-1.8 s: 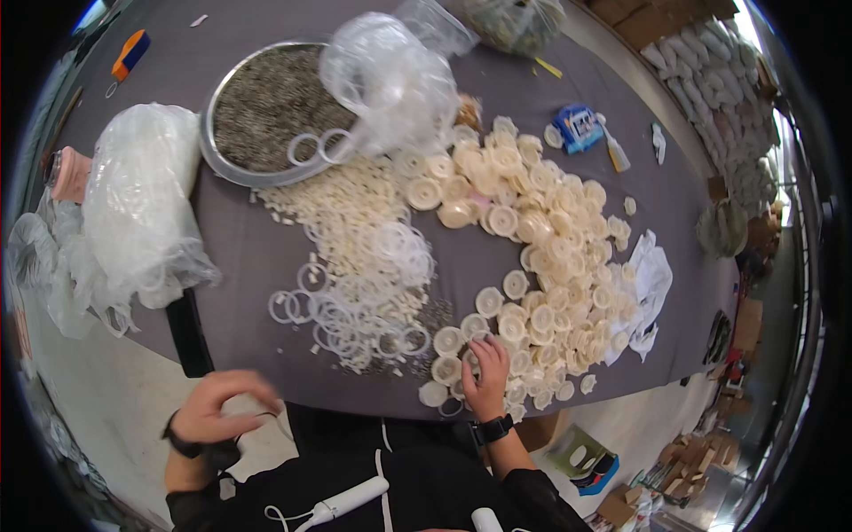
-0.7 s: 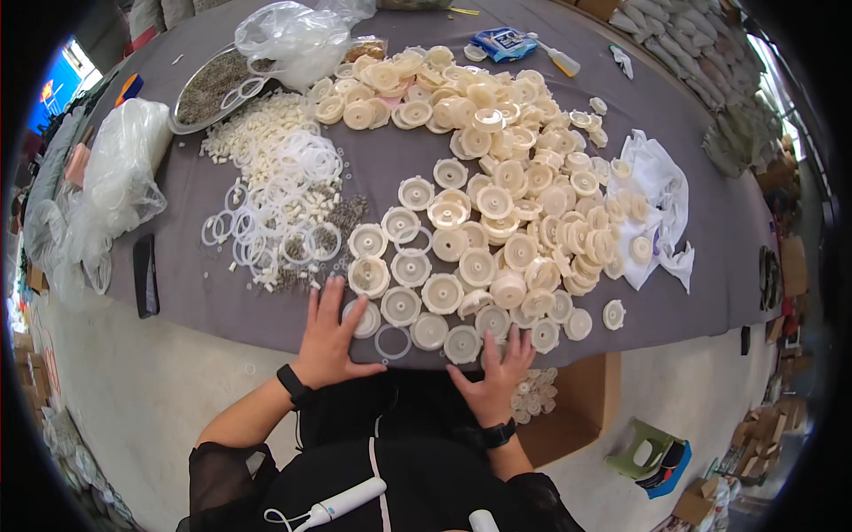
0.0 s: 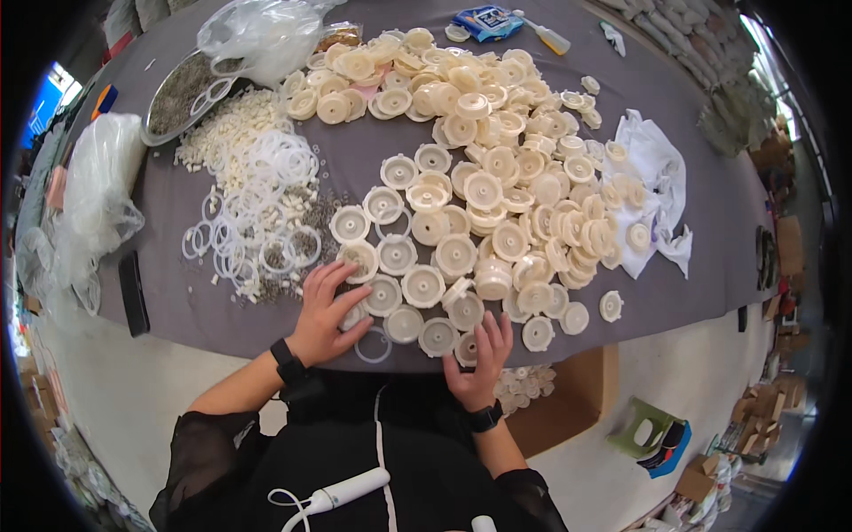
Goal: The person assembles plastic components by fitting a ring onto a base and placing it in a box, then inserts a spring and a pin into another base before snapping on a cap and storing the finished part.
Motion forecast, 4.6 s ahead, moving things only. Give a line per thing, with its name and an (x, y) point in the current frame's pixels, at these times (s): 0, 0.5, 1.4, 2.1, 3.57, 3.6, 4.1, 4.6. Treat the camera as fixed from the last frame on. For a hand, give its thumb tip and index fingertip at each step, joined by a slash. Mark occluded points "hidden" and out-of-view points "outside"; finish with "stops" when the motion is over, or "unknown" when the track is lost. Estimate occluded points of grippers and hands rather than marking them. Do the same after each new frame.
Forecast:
cream plastic base: (469, 348) (400, 265) (574, 312) (642, 521) hidden hidden (632, 362) (598, 467)
left hand: (366, 323)/(367, 285) (324, 361)/(319, 343) (330, 335)/(331, 322) (310, 336)/(314, 322) (224, 387)/(222, 390) (224, 391)/(222, 395) (249, 395)/(242, 400) (207, 436)/(202, 429)
right hand: (438, 357)/(473, 323) (391, 268)/(387, 248) (588, 326)/(586, 321) (640, 523)/(640, 524) outside outside (634, 332)/(624, 378) (608, 463)/(613, 457)

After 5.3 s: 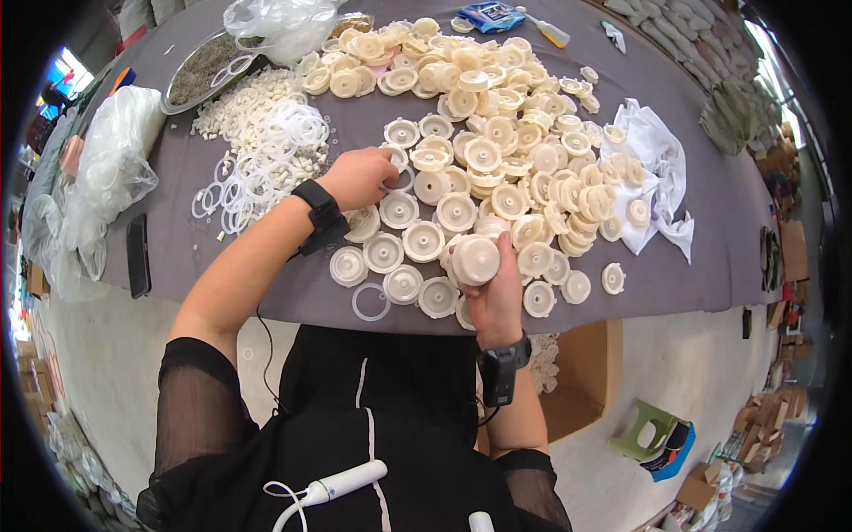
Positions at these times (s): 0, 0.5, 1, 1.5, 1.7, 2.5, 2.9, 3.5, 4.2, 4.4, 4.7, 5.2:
cream plastic base: (475, 259) (410, 265) (376, 325) (372, 341) (381, 335) (466, 283) (509, 284) (505, 284) (509, 269) stops
translucent white ring: (397, 177) (401, 277) (369, 334) (370, 347) (379, 339) (466, 285) (511, 285) (507, 285) (511, 266) (511, 266) (511, 266) hidden
cream plastic base: hidden hidden hidden hidden hidden hidden hidden hidden (531, 247) (531, 247) (531, 247) (521, 224)
left hand: (379, 191)/(388, 183) (377, 276)/(387, 269) (353, 318)/(351, 308) (360, 315)/(364, 311) (369, 304)/(379, 296) (410, 291)/(418, 259) (474, 297)/(491, 267) (454, 297)/(475, 272) (468, 252)/(501, 223) (460, 250)/(489, 229) (451, 275)/(474, 249) (340, 259)/(343, 240)
right hand: (501, 235)/(475, 235) (439, 266)/(427, 268) (386, 339)/(388, 326) (399, 330)/(380, 326) (409, 328)/(389, 323) (482, 298)/(474, 284) (520, 303)/(517, 283) (506, 305)/(520, 276) (519, 286)/(543, 265) (547, 290)/(569, 273) (541, 270)/(565, 251) (510, 242)/(525, 226)

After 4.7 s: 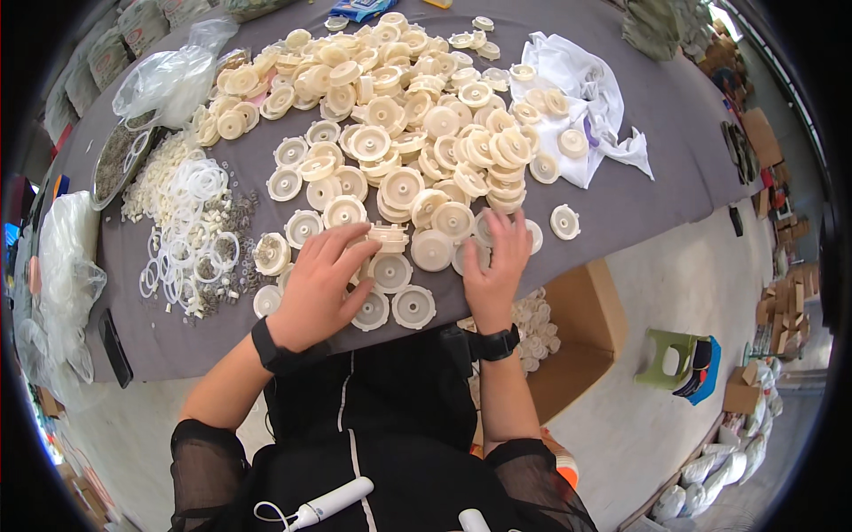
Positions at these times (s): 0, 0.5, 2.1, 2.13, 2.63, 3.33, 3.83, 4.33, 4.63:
cream plastic base: (453, 221) (432, 200) (347, 258) (345, 263) (364, 272) (357, 287) stops
cream plastic base: (370, 309) (370, 309) (370, 309) (370, 309) (370, 309) (370, 309) (362, 302) (352, 315) (406, 270)
translucent white ring: (225, 250) (225, 250) (227, 261) (228, 261) (234, 265) (310, 330) (316, 331) (325, 348) (342, 348)
left hand: (364, 280)/(374, 246) (260, 299)/(254, 280) (247, 282)/(244, 271) (247, 282)/(244, 270) (224, 276)/(222, 265) (289, 330)/(290, 324) (293, 332)/(299, 326) (306, 346)/(304, 342) (322, 343)/(320, 339)
right hand: (472, 241)/(490, 212) (424, 222)/(436, 200) (391, 250)/(376, 238) (387, 256)/(371, 245) (387, 282)/(386, 270) (385, 290)/(388, 275) (380, 315)/(381, 304) (378, 325)/(378, 312) (417, 296)/(430, 278)

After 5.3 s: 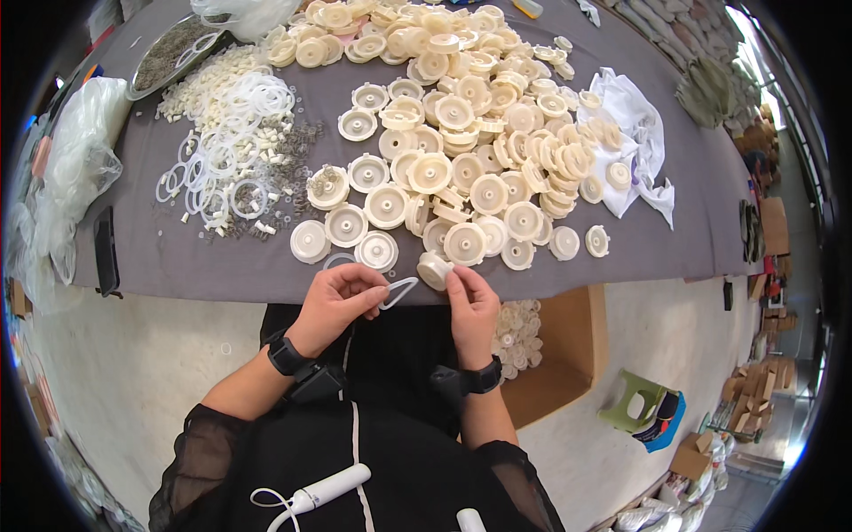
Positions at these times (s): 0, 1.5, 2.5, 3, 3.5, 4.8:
cream plastic base: (434, 271) (409, 244) stops
translucent white ring: (398, 291) (389, 291) (369, 261) (355, 252) (390, 283) (555, 335)
cream plastic base: hidden (555, 173) (401, 275) (376, 249) (390, 282) (555, 335)
cream plastic base: hidden hidden hidden (410, 259) hidden (554, 365)
left hand: (384, 290)/(386, 287) (367, 287)/(367, 284) (378, 279)/(381, 262) (341, 255)/(351, 234) (360, 275)/(375, 265) (366, 296)/(380, 251)
right hand: (450, 273)/(448, 266) (550, 186)/(561, 168) (432, 243)/(414, 254) (441, 229)/(404, 234) (422, 256)/(399, 260) (573, 331)/(583, 317)

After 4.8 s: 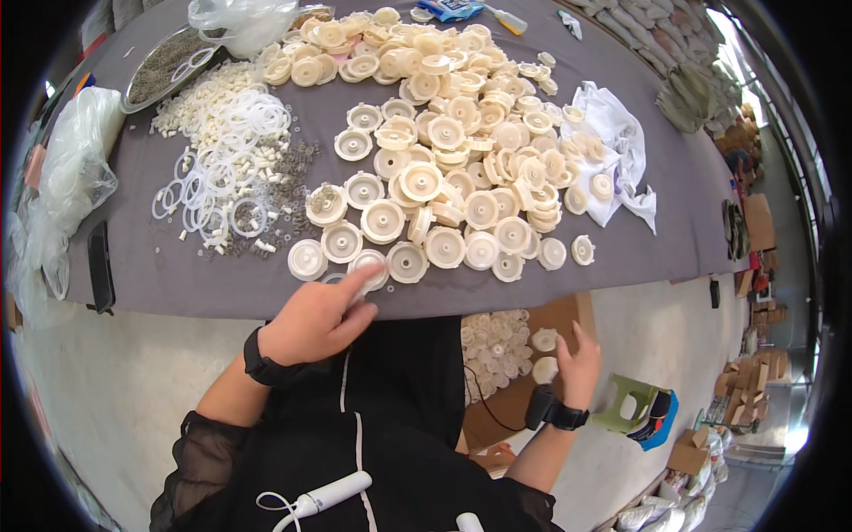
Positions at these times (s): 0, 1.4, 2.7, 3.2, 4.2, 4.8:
cream plastic base: hidden (344, 240) (362, 287) (371, 279) hidden hidden
translucent white ring: hidden (346, 262) (363, 290) (372, 281) hidden hidden
cream plastic base: hidden hidden hidden hidden (383, 123) (373, 252)
left hand: (367, 311)/(379, 267) (317, 253)/(320, 249) (331, 284)/(330, 255) (337, 285)/(348, 263) (262, 225)/(263, 214) (263, 213)/(264, 214)
right hand: (562, 336)/(571, 323) (365, 242)/(364, 239) (392, 284)/(376, 276) (400, 265)/(380, 266) (383, 137)/(390, 125) (389, 261)/(385, 244)

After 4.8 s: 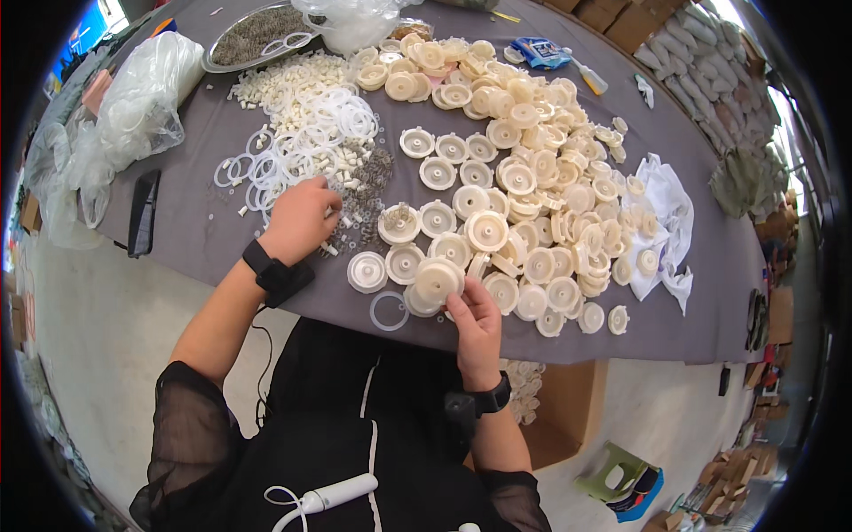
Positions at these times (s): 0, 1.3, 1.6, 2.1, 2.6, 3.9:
cream plastic base: (437, 282) (415, 278) (420, 274) (415, 253) (407, 259) (400, 333)
translucent white ring: hidden (300, 184) (373, 230) (366, 222) (356, 227) (401, 337)
left hand: (330, 214)/(331, 215) (305, 189)/(307, 176) (345, 234)/(350, 227) (344, 209)/(344, 211) (328, 213)/(339, 215) (397, 300)/(404, 265)
right hand: (451, 295)/(449, 276) (435, 297)/(427, 281) (437, 292)/(431, 277) (433, 267)/(424, 258) (426, 272)/(415, 265) (425, 325)/(412, 327)

